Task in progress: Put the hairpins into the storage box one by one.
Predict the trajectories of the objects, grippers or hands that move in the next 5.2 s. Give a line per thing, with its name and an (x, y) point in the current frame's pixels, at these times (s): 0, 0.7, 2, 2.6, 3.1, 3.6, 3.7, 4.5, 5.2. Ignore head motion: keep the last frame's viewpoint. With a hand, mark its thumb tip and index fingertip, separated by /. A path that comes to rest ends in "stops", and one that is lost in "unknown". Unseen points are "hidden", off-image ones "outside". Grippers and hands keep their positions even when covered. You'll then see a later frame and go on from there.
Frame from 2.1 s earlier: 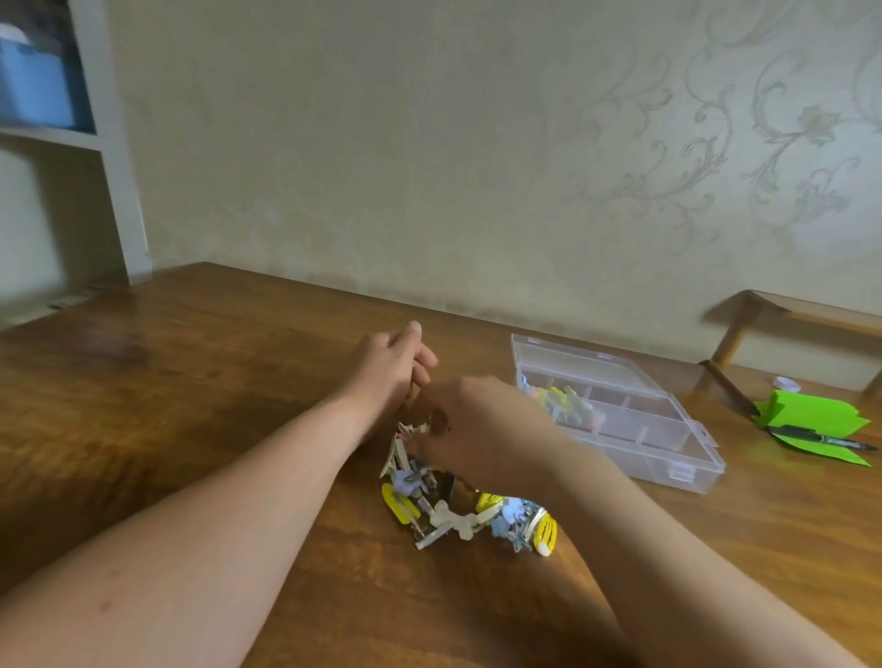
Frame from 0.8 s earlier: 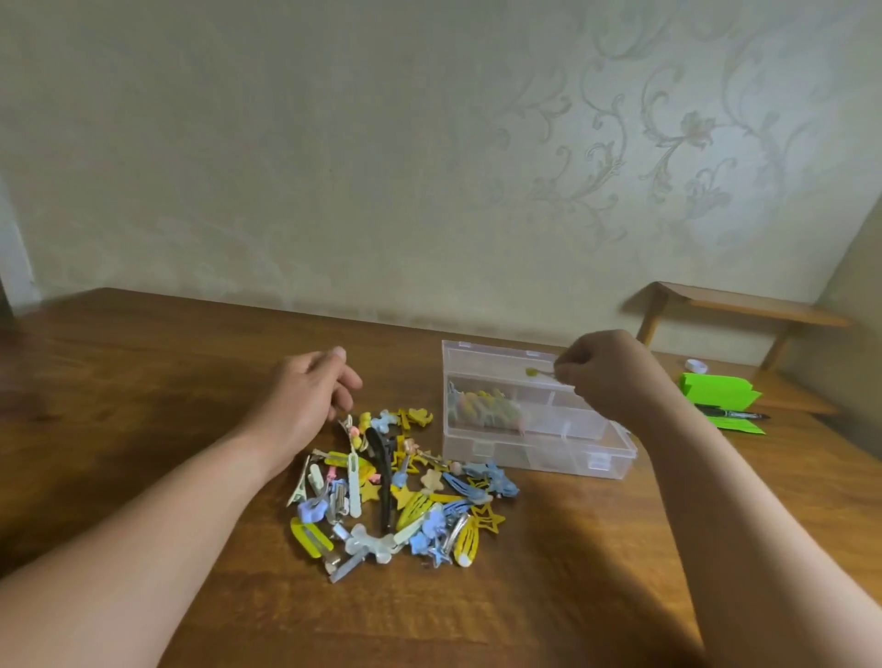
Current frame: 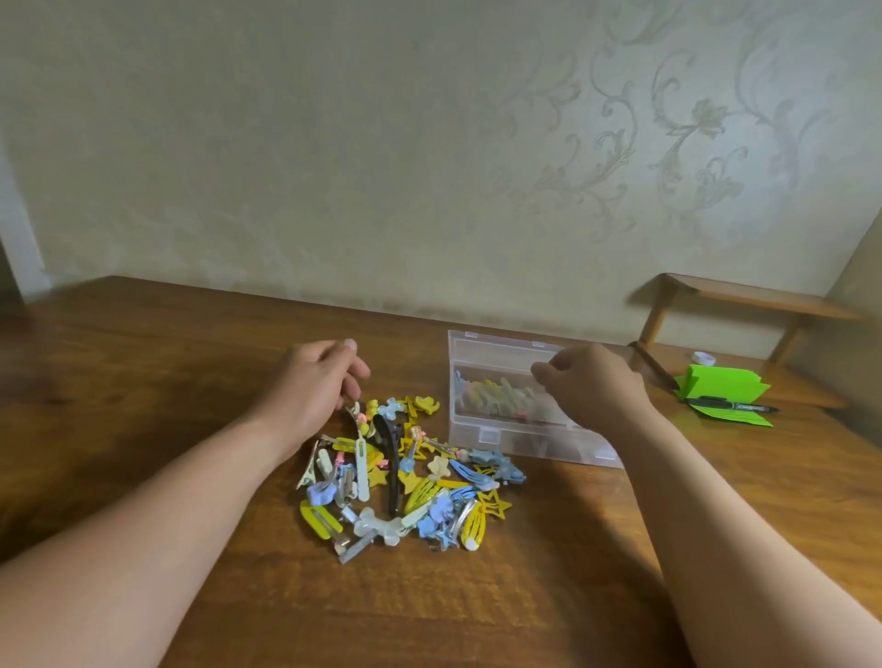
long pale green hair clip: (362, 468) (362, 468) (399, 477) (369, 477) (332, 475) (554, 367) hidden hidden hidden
left hand: (348, 341)/(365, 375) (351, 341)/(366, 376) (350, 343)/(366, 374) (352, 346)/(368, 378) (348, 350)/(365, 379) (454, 408)/(462, 397) (457, 415)/(465, 405) (421, 373)/(424, 373) (360, 366)/(373, 382)
right hand: (541, 362)/(550, 395) (363, 449)/(337, 438) (377, 449)/(370, 457) (371, 455)/(377, 466) (362, 450)/(365, 462) (564, 367)/(558, 373) (574, 385)/(559, 388) (513, 340)/(509, 344) (371, 435)/(389, 441)

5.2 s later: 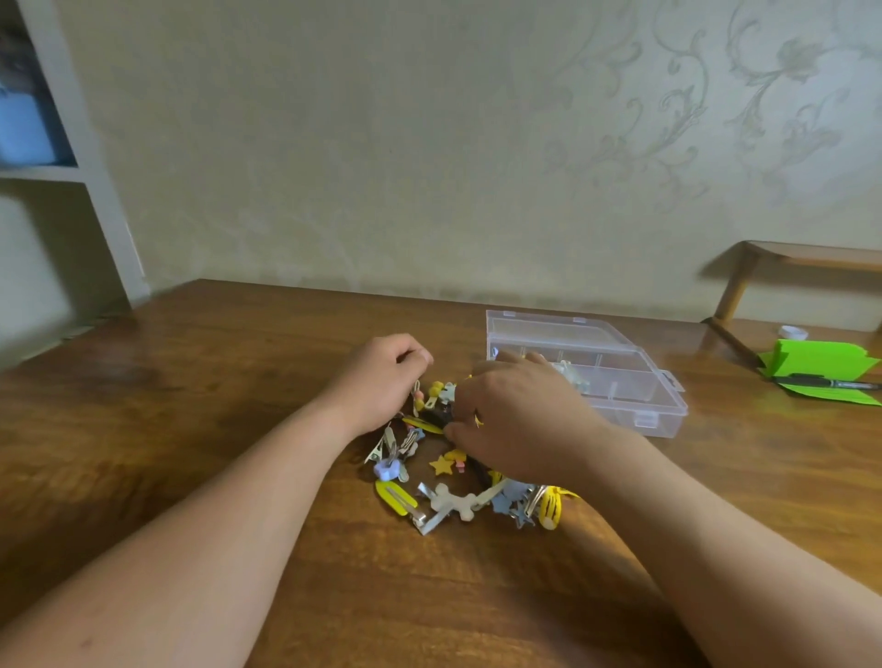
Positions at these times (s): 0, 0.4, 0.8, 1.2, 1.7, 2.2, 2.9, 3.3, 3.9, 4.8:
yellow hairpin with pink charm: (456, 459) (455, 453) (450, 434) hidden hidden hidden hidden hidden hidden hidden
right hand: (441, 415)/(457, 422) (458, 446)/(435, 446) (446, 442)/(439, 424) (610, 337)/(617, 342) (599, 346)/(611, 374) (479, 379)/(473, 387) (504, 352)/(499, 358) (611, 353)/(599, 359) (586, 344)/(616, 380) (461, 381)/(452, 386)

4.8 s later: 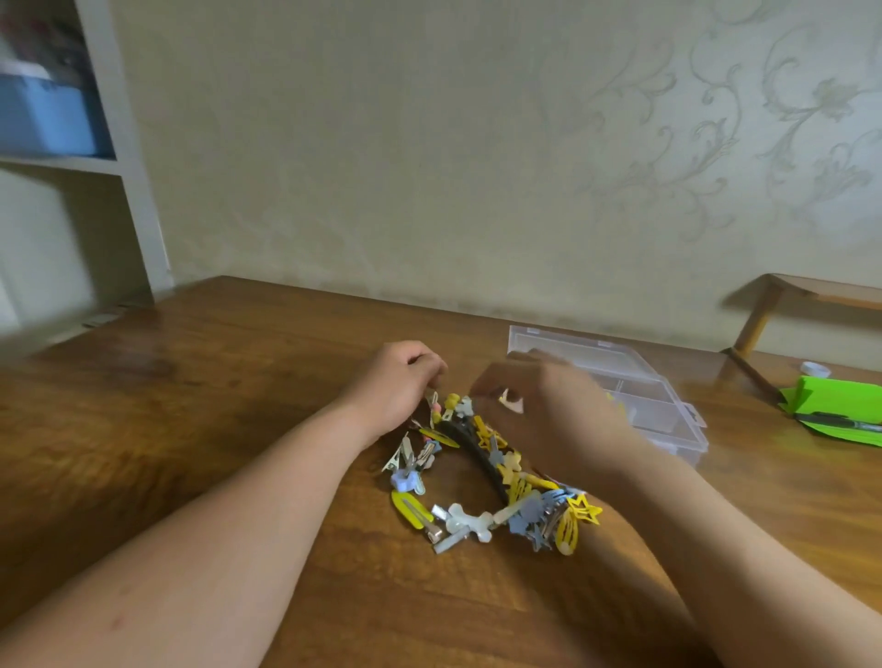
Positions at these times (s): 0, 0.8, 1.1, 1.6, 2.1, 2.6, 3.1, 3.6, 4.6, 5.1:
yellow oval hair clip: (438, 437) (433, 426) (552, 343) (612, 390) (607, 400) hidden hidden hidden hidden hidden
slim yellow hair clip: (540, 482) (540, 482) (540, 482) (540, 482) (540, 482) (540, 482) (535, 480) (568, 447) (618, 395) (624, 405)
left hand: (437, 359)/(449, 376) (420, 340)/(441, 362) (420, 344)/(438, 362) (427, 349)/(444, 367) (427, 351)/(442, 368) (427, 351)/(444, 368) (427, 351)/(443, 370) (429, 351)/(445, 370) (431, 355)/(447, 372) (430, 358)/(445, 373)
right hand: (482, 396)/(472, 400) (456, 425)/(458, 426) (570, 345)/(564, 351) (628, 387)/(619, 392) (618, 370)/(626, 393) (553, 392)/(545, 393) (532, 468)/(529, 470) (538, 417)/(542, 431) (636, 373)/(614, 368) (619, 359)/(603, 358)

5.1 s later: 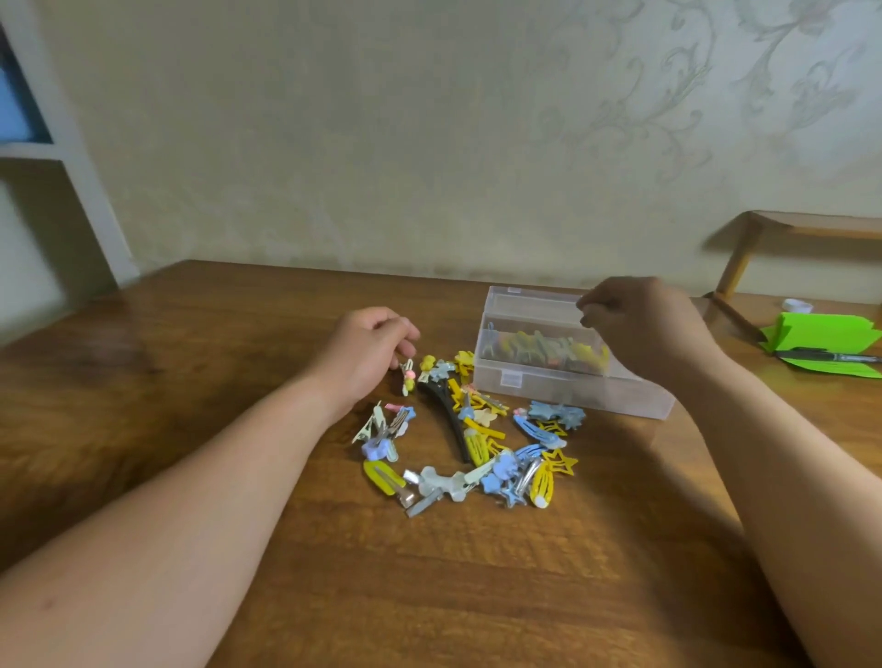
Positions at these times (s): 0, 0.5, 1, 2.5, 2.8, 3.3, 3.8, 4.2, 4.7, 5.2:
wide yellow alligator clip: (386, 478) (386, 478) (378, 474) (610, 305) (598, 332) (594, 353) stops
yellow snap hair clip: (477, 446) (477, 446) (477, 446) (477, 446) (477, 446) (477, 446) (477, 446) (472, 444) (568, 373) (635, 324)
right hand: (594, 310)/(578, 310) (398, 417)/(430, 424) (377, 473)/(406, 468) (608, 303)/(619, 288) (602, 314)/(607, 304) (607, 324)/(593, 337) (531, 324)/(524, 332) (463, 444)/(486, 432) (475, 428)/(479, 423) (662, 318)/(630, 310)

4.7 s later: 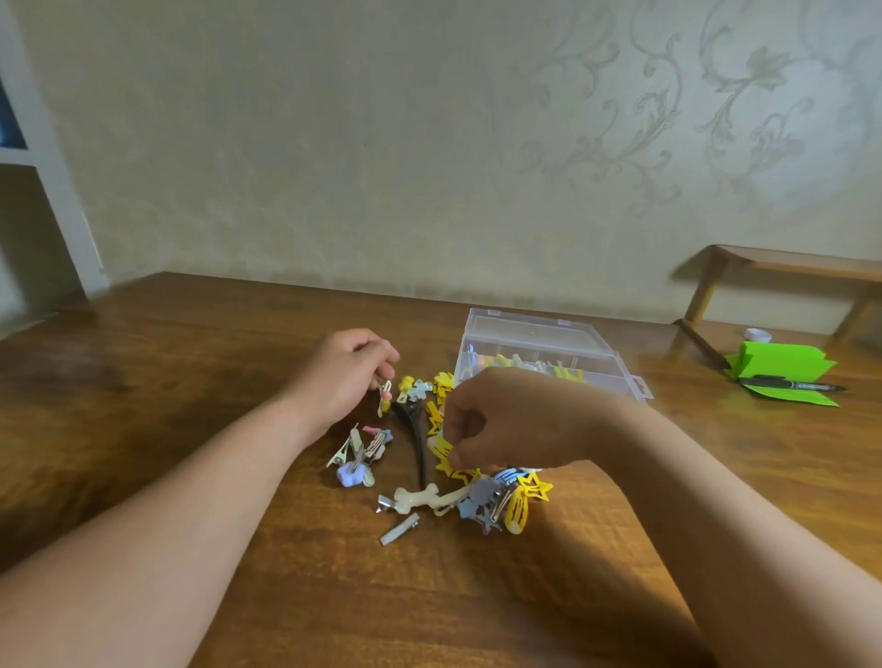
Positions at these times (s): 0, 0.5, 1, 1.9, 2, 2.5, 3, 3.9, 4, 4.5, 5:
yellow snap hair clip: (536, 404) (607, 350) (603, 390) hidden hidden hidden hidden hidden hidden hidden hidden
yellow snap clip with white tip: (517, 511) (517, 511) (517, 511) (517, 511) (517, 511) (517, 511) (517, 510) (607, 385) (607, 385) (607, 385) hidden
right hand: (452, 452)/(456, 447) (634, 345)/(604, 337) (620, 354)/(590, 350) (479, 380)/(462, 382) (477, 380)/(458, 379) (534, 480)/(522, 477) (528, 517)/(520, 497) (626, 353)/(600, 357) (623, 351)/(599, 356) (605, 343)/(587, 343) (533, 438)/(522, 424)

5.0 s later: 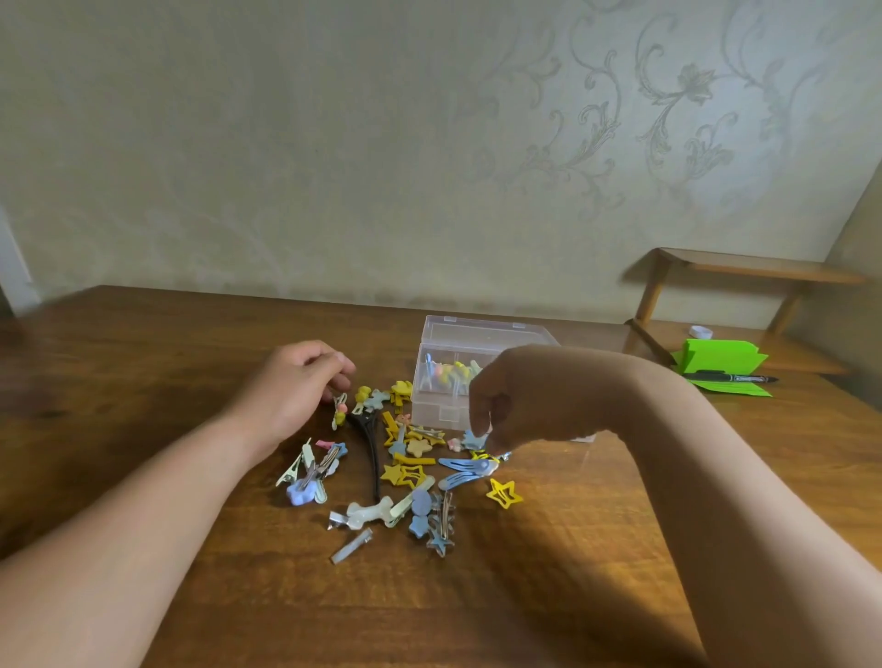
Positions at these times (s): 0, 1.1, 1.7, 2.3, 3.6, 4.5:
blue snap hair clip: (467, 464) (542, 341) (553, 379) hidden (546, 385) hidden
blue snap hair clip: (460, 478) (460, 478) (460, 478) (460, 478) (499, 339) hidden
right hand: (488, 443)/(477, 429) (553, 326)/(547, 330) (563, 354)/(552, 365) (534, 337)/(521, 341) (498, 339)/(494, 326) (547, 360)/(536, 369)

